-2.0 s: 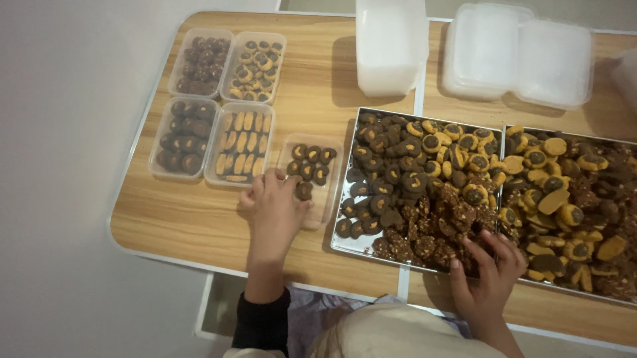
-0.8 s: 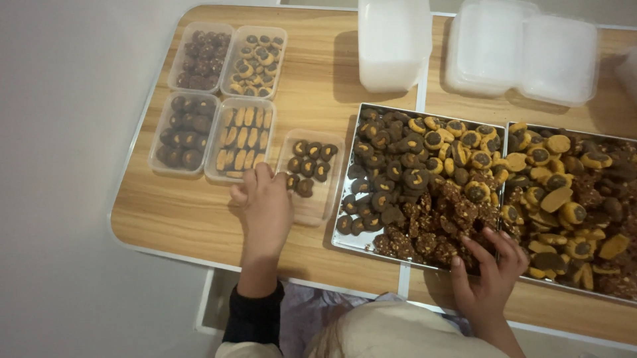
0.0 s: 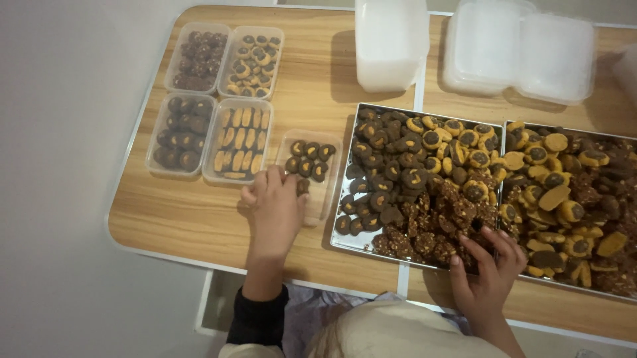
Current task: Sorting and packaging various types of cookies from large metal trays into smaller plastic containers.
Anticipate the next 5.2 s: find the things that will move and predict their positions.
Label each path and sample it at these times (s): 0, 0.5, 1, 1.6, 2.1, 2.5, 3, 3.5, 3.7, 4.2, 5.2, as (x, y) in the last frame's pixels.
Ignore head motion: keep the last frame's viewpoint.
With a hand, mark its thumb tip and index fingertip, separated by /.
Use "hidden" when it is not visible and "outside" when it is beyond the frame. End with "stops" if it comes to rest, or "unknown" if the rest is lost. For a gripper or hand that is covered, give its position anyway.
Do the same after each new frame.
round chocolate cookie with nut topping: hidden hidden hidden (353, 195) (303, 189) (313, 192) (318, 203) (319, 195) (317, 185) stops
left hand: (308, 197)/(300, 186) (306, 195)/(300, 183) (356, 207)/(354, 190) (359, 201)/(357, 193) (313, 187)/(308, 187) (314, 194)/(312, 189) (315, 200)/(317, 183) (320, 200)/(317, 192) (318, 196)/(316, 182) stops

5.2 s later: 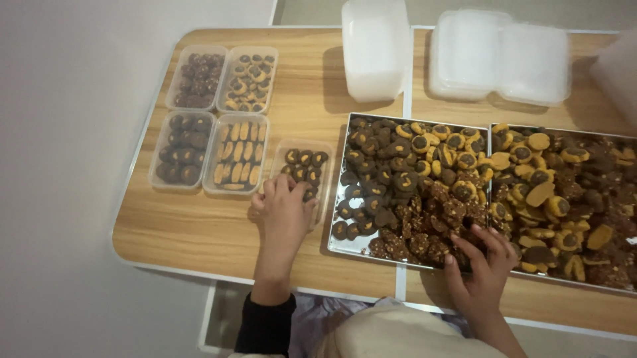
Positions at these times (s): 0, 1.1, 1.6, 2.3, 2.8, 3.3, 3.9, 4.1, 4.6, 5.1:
round chocolate cookie with nut topping: hidden hidden hidden hidden hidden hidden hidden (366, 209) (306, 197) (273, 198)
left hand: (316, 201)/(308, 190) (372, 221)/(374, 217) (372, 224)/(379, 212) (371, 224)/(379, 213) (371, 222)/(377, 206) (371, 221)/(371, 201) (371, 216)/(376, 195) (373, 222)/(378, 203) (314, 203)/(314, 191) (279, 203)/(280, 194)

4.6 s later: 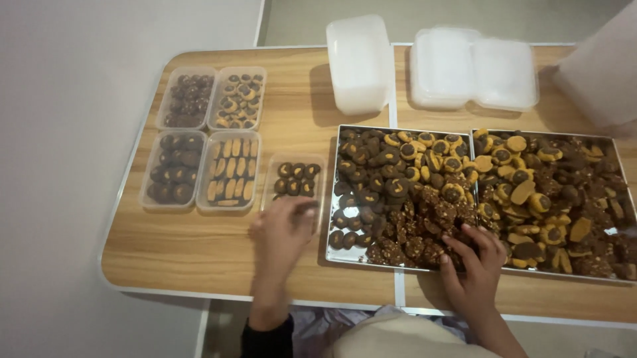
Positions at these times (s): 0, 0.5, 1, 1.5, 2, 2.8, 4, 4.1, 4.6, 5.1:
round chocolate cookie with nut topping: (304, 209) (271, 211) (271, 215) (274, 218) (274, 219) (273, 219) hidden hidden (275, 220) (275, 220)
left hand: (313, 215)/(312, 203) (277, 216)/(278, 208) (271, 217)/(270, 209) (266, 218)/(266, 222) (276, 216)/(278, 222) (272, 220)/(275, 229) (290, 223)/(296, 220) (307, 226)/(313, 219) (388, 242)/(392, 219) (394, 240)/(396, 224)
right hand: (447, 254)/(447, 238) (448, 254)/(447, 239) (448, 256)/(454, 240) (434, 253)/(438, 237) (434, 252)/(438, 237) (436, 253)/(438, 238) (436, 253)/(439, 239) (436, 253)/(438, 240) (435, 256)/(437, 240) (426, 229)/(434, 197)

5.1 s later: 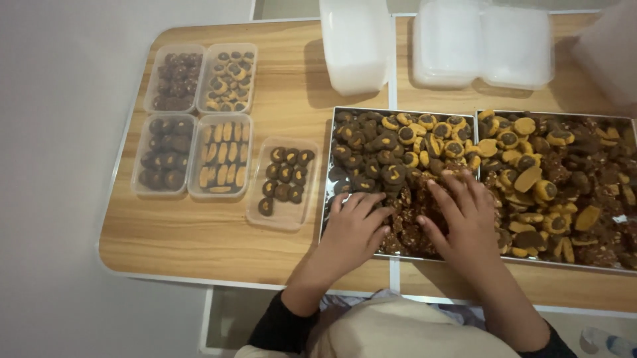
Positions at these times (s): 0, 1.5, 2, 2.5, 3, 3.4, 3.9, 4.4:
round chocolate cookie with nut topping: hidden (348, 202) (297, 207) (280, 209) (277, 211) (274, 206) (273, 212) (276, 213)
left hand: (388, 227)/(391, 211) (342, 207)/(348, 195) (297, 211)/(294, 206) (276, 214)/(273, 212) (278, 215)/(263, 193) (278, 213)/(262, 185) (266, 209)/(251, 195) (242, 214)/(245, 223)

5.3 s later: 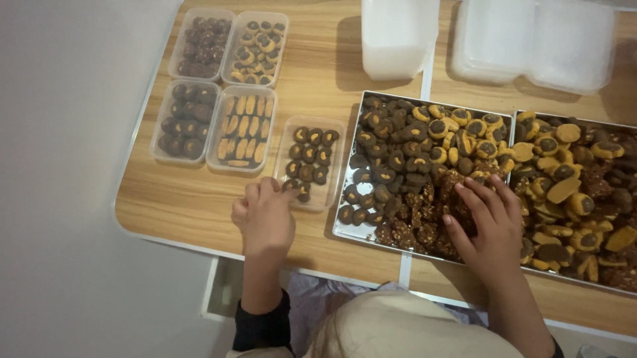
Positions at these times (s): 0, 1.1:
left hand: (276, 213)/(301, 194) (382, 193)/(379, 167)

